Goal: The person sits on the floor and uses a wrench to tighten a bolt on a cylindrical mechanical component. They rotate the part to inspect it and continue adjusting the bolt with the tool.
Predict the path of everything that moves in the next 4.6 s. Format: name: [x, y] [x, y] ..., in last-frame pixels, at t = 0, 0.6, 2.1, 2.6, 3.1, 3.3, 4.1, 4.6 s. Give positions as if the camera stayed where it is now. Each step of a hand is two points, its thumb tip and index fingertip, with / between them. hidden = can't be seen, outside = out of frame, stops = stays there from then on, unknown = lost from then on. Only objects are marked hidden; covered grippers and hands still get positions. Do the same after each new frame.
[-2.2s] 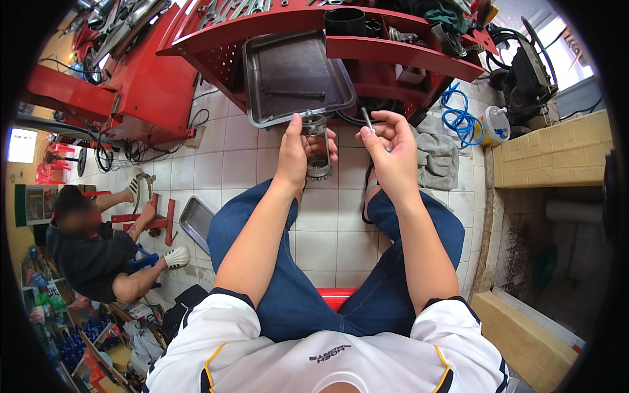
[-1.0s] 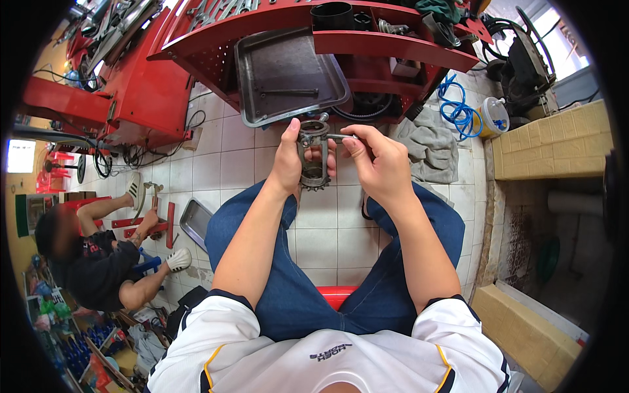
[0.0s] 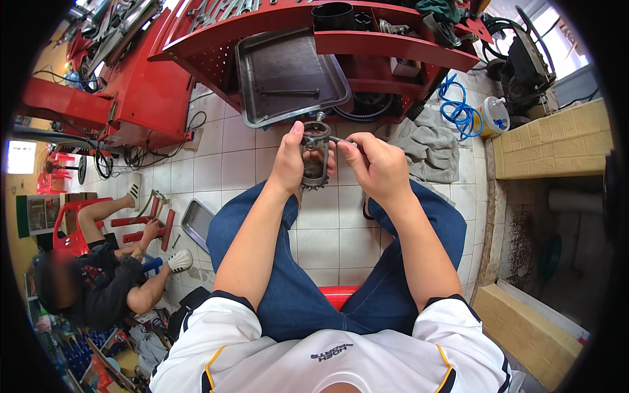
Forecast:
cylindrical metal component with toothed end: [314, 154] [315, 155] [315, 151] [301, 129] [314, 133] [314, 133] [319, 135] [314, 133]
left hand: [294, 119]/[330, 144] [293, 121]/[328, 142] [295, 129]/[330, 141] [313, 148]/[296, 115] [306, 127]/[320, 118] [303, 126]/[322, 120] [316, 139]/[321, 121] [309, 134]/[316, 119]
right hand: [345, 143]/[349, 140] [357, 130]/[348, 158] [350, 141]/[346, 127] [354, 141]/[356, 128] [351, 139]/[357, 126] [350, 142]/[355, 130] [367, 127]/[366, 161] [354, 139]/[358, 129]

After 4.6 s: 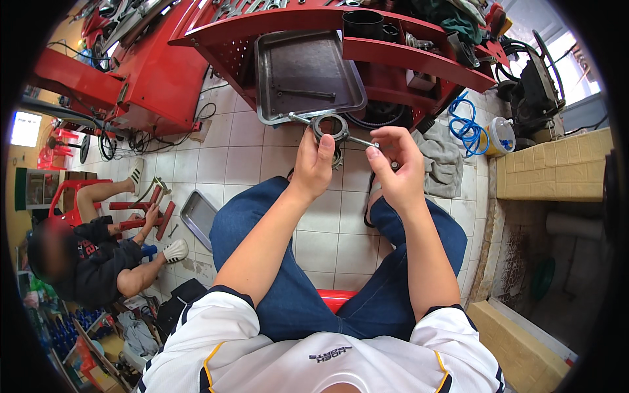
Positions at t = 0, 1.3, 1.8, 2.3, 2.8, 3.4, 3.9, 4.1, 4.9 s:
cylindrical metal component with toothed end: [331, 136] [334, 136] [334, 137] [334, 137] [330, 134] [335, 137] [337, 138] [330, 134] [367, 150]
silver hex bolt: [363, 141] [364, 145] [362, 146] [362, 145] [359, 140] [363, 146] [363, 148] [359, 142] [389, 169]
left hand: [328, 136]/[334, 122] [330, 137]/[335, 123] [330, 139]/[336, 126] [329, 138]/[337, 122] [322, 133]/[334, 119] [333, 138]/[338, 125] [334, 140]/[338, 128] [327, 133]/[334, 125] [364, 157]/[368, 147]
right hand: [371, 145]/[375, 137] [373, 144]/[373, 151] [372, 142]/[371, 158] [373, 143]/[373, 155] [368, 145]/[373, 150] [372, 146]/[374, 156] [367, 147]/[371, 155] [370, 145]/[375, 153] [390, 132]/[379, 136]

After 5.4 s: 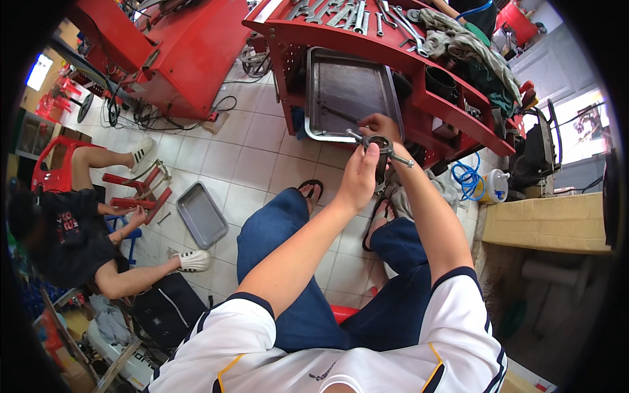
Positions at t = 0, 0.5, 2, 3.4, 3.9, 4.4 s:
cylindrical metal component with toothed end: [378, 157] [373, 157] [387, 173] [384, 182] stops
silver hex bolt: [402, 160] [390, 144] [413, 176] [408, 185] stops
left hand: [369, 144]/[385, 151] [358, 133]/[380, 146] [393, 162]/[388, 167] [393, 164]/[383, 180] [394, 166]/[385, 180] [395, 169]/[384, 178]
right hand: [361, 128]/[363, 119] [346, 126]/[344, 117] [419, 184]/[426, 174] [409, 183]/[423, 165] [404, 188]/[419, 168] [410, 184]/[421, 166]

